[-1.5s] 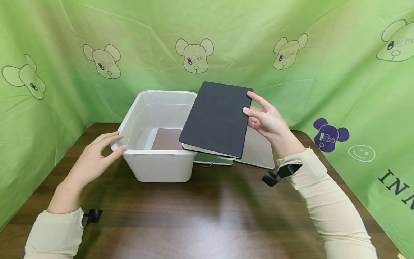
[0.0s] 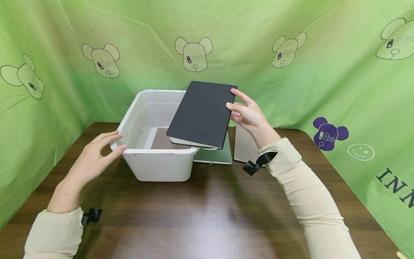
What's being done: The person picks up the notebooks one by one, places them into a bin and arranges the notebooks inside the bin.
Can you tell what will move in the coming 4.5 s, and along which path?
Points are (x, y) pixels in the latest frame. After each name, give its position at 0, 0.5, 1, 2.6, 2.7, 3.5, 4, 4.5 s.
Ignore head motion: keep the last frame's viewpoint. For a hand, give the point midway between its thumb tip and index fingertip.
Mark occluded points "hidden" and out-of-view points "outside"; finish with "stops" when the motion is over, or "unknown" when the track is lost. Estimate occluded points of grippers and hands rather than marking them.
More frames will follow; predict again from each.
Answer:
black notebook: (203, 113) (197, 113) (194, 113) (178, 116) (176, 116) (174, 122) (172, 125) (173, 126)
right hand: (240, 96) (234, 96) (229, 96) (210, 97) (209, 97) (203, 101) (199, 102) (194, 105)

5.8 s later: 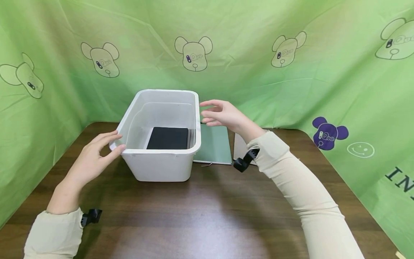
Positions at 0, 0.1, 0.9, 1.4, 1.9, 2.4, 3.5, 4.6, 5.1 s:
thin taupe notebook: (242, 147) (242, 147) (242, 147) (242, 147) (242, 147) (252, 148) (252, 146) (254, 143) (254, 141)
right hand: (212, 109) (215, 110) (250, 121) (272, 133) (282, 145) (280, 150) (277, 149) (281, 146) (281, 144)

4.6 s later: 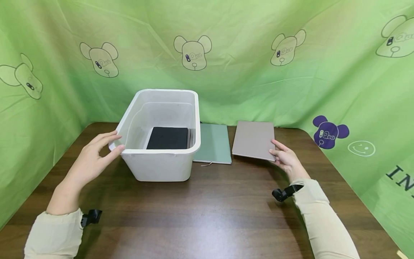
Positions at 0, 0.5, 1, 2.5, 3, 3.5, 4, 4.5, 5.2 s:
thin taupe notebook: (254, 140) (253, 137) (253, 135) (252, 130) (251, 127) (249, 123) (248, 121) (248, 118) (247, 114)
right hand: (282, 145) (282, 143) (282, 141) (283, 134) (282, 130) (281, 126) (282, 124) (282, 122) (282, 118)

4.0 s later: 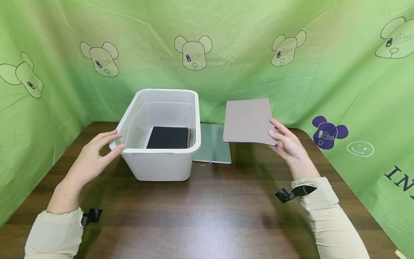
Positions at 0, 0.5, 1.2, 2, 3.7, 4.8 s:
thin taupe notebook: (248, 121) (249, 118) (248, 115) (245, 110) (230, 103) (215, 105)
right hand: (282, 124) (282, 122) (282, 119) (281, 115) (268, 106) (251, 104)

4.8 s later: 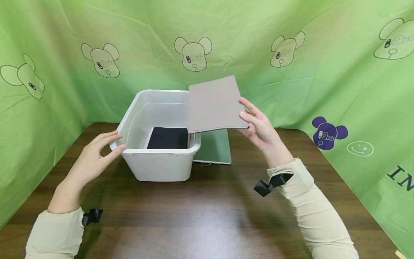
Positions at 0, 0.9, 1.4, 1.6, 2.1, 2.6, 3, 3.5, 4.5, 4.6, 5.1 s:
thin taupe notebook: (215, 105) (205, 107) (198, 106) (195, 106) (188, 108) (181, 111) (177, 112) (175, 116) (173, 121) (173, 122) (167, 125)
right hand: (250, 105) (238, 105) (233, 104) (230, 104) (223, 104) (213, 106) (209, 107) (206, 110) (197, 113) (197, 113) (191, 116)

